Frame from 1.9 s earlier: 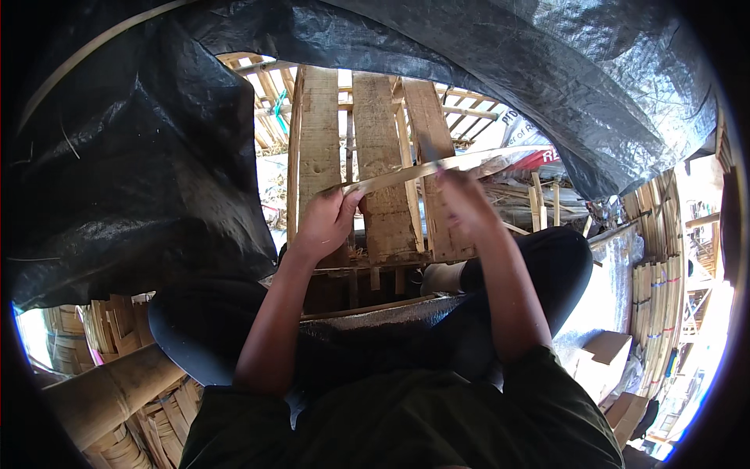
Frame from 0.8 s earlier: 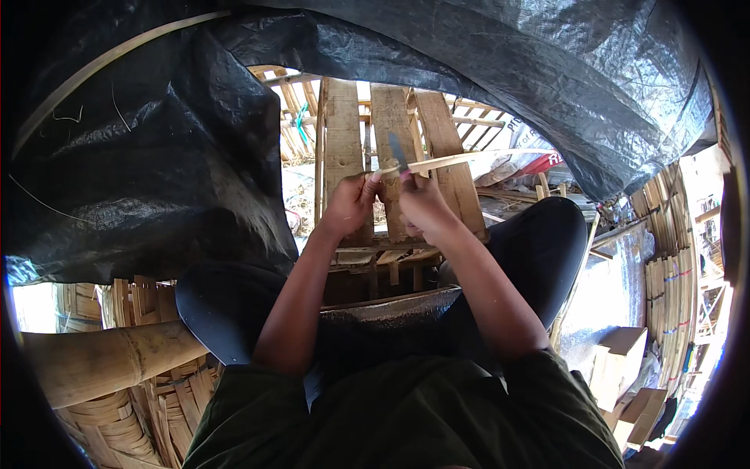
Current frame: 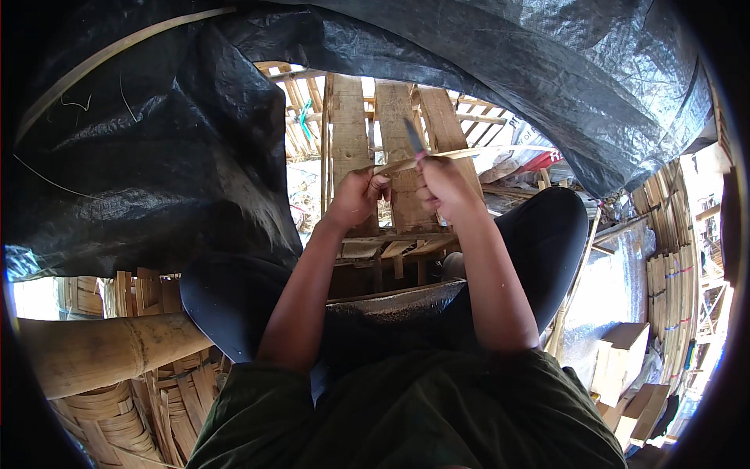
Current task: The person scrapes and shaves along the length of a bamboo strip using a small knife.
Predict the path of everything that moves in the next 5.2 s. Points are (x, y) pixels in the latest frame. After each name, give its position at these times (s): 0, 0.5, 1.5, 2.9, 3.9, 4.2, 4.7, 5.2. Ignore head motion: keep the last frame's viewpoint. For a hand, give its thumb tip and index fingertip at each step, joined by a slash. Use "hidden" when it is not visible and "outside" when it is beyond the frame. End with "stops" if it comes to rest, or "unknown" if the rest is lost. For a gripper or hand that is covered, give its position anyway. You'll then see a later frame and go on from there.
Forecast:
long pale bamboo strip: (446, 155) (427, 159) (426, 158) (425, 155) (442, 145) (444, 145) (442, 146) (428, 149)
small knife with pink handle: (420, 154) (421, 144) (420, 148) (422, 143) (439, 180) (425, 180) (451, 148) (441, 144)
left hand: (388, 174)/(386, 188) (387, 171)/(387, 189) (318, 150)/(319, 145) (384, 203)/(391, 184) (354, 151)/(345, 146) (356, 151)/(347, 145) (340, 156)/(331, 152) (287, 158)/(270, 167)
right hand: (418, 155)/(410, 171) (410, 161)/(424, 152) (425, 160)/(427, 146) (424, 157)/(428, 146) (448, 192)/(454, 194) (425, 186)/(433, 192) (459, 159)/(461, 162) (446, 147)/(447, 141)

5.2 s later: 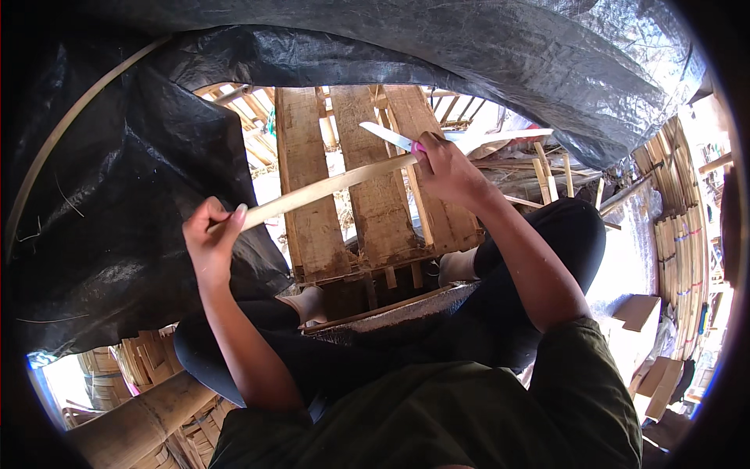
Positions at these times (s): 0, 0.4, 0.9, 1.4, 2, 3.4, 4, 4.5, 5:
long pale bamboo strip: (396, 163) (346, 167) (322, 199) (348, 161) (386, 135) (408, 144) (411, 147) (416, 146) (419, 146)
small knife with pink handle: (414, 148) (382, 146) (343, 192) (386, 129) (421, 100) (429, 134) (428, 138) (446, 137) (408, 155)
left hand: (240, 208)/(225, 222) (179, 283)/(172, 291) (105, 343)/(129, 354) (171, 282)/(179, 305) (282, 255)/(261, 236) (312, 219)/(303, 227) (313, 217)/(307, 215) (316, 216)/(310, 211) (320, 215)/(312, 216)
right hand: (419, 151)/(420, 143) (395, 152)/(395, 146) (359, 206)/(363, 191) (398, 151)/(404, 137) (424, 107)/(426, 102) (423, 139)/(429, 152) (425, 143)/(433, 158) (450, 138)/(453, 151) (415, 157)/(423, 175)

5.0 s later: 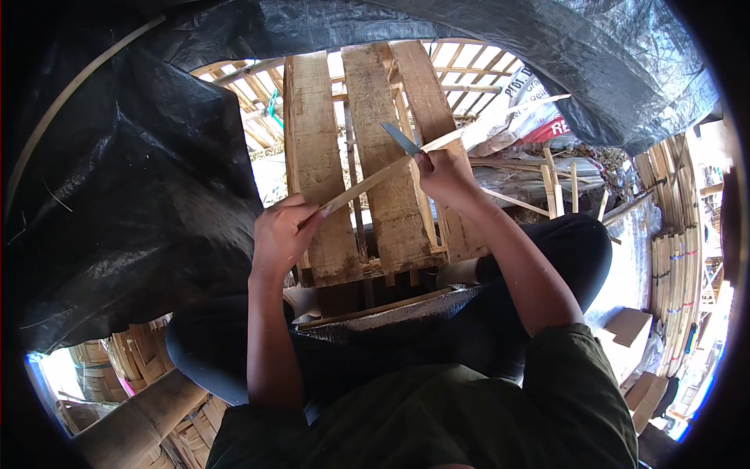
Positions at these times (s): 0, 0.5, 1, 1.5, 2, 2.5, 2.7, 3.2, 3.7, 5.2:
small knife with pink handle: (417, 152) (444, 141) (429, 146) (396, 168) (440, 142) (386, 168) (398, 164) (403, 157) (420, 152) (418, 148)
right hand: (425, 155)/(430, 175) (437, 146)/(446, 164) (436, 144)/(445, 159) (407, 163)/(421, 184) (430, 148)/(439, 167) (399, 163)/(414, 188) (409, 157)/(421, 175) (403, 161)/(413, 183) (420, 153)/(430, 167) (416, 153)/(428, 172)

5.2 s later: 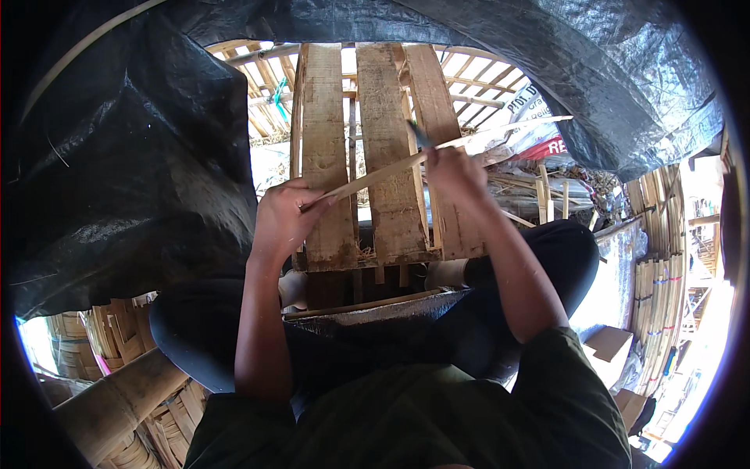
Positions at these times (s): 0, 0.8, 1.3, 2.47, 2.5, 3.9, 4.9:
long pale bamboo strip: (436, 149) (443, 152) (447, 152) (443, 151) (444, 152) (405, 163) (426, 173)
small knife with pink handle: (427, 148) (468, 147) (435, 155) (418, 208) stops
left hand: (332, 199)/(324, 196) (335, 198)/(327, 193) (332, 199)/(325, 194) (333, 197)/(325, 192) (333, 197)/(325, 192) (289, 206)/(297, 191) (295, 215)/(306, 191)
right hand: (423, 153)/(431, 173) (467, 149)/(471, 159) (434, 160)/(437, 173) (423, 213)/(428, 207) (423, 209)/(428, 203) (398, 165)/(402, 126) (334, 199)/(335, 146)

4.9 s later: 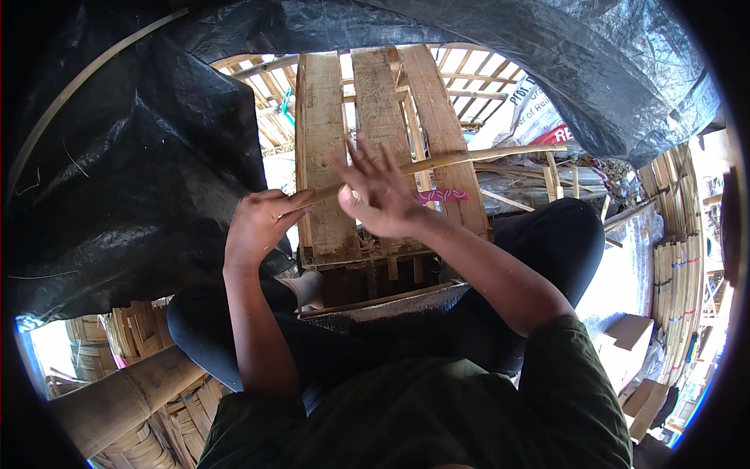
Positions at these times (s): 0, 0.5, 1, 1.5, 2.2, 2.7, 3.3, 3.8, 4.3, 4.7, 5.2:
long pale bamboo strip: (424, 164) (401, 163) (408, 135) (409, 135) (415, 138) (419, 134) stops
small knife with pink handle: (423, 197) (423, 197) (423, 197) (421, 202) (451, 124) (417, 137) (449, 126) (446, 130) (428, 142) (414, 144) (436, 133)
left hand: (302, 213)/(311, 189) (308, 196)/(304, 185) (308, 187)/(303, 181) (315, 188)/(307, 187) (320, 195)/(314, 191) (320, 194)/(316, 191) (320, 190)/(306, 199) (319, 192)/(309, 196) (317, 191)/(307, 195) (321, 191)/(311, 198) (329, 192)/(320, 195)
right hand: (335, 194)/(336, 146) (491, 112)/(404, 101) (454, 129)/(433, 106) (441, 202)/(437, 190) (451, 123)/(459, 135) (422, 137)/(432, 147) (449, 124)/(457, 147) (447, 129)/(451, 153) (427, 142)/(436, 163) (422, 139)/(431, 157) (420, 143)/(426, 148)

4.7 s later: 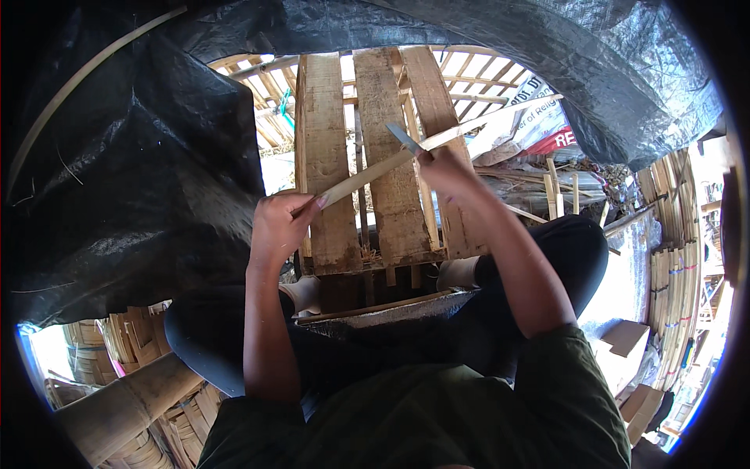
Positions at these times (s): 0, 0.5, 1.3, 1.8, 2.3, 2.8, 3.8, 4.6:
long pale bamboo strip: (424, 145) (429, 147) (428, 147) (419, 152) (425, 150) (427, 151) (419, 157) (415, 161)
small knife with pink handle: (418, 151) (441, 142) (410, 155) (409, 167) (462, 136) (389, 181) (390, 178) (368, 188)
left hand: (322, 199)/(311, 205) (330, 201)/(321, 203) (337, 200)/(331, 200) (337, 203)/(330, 202) (339, 202)/(332, 199) (340, 204)/(333, 200) (297, 175)/(314, 166) (278, 179)/(306, 160)
right hand: (426, 146)/(434, 164) (423, 151)/(429, 155) (418, 152)/(426, 163) (415, 167)/(416, 182) (451, 153)/(445, 167) (395, 188)/(401, 206) (396, 180)/(397, 201) (376, 186)/(381, 214)

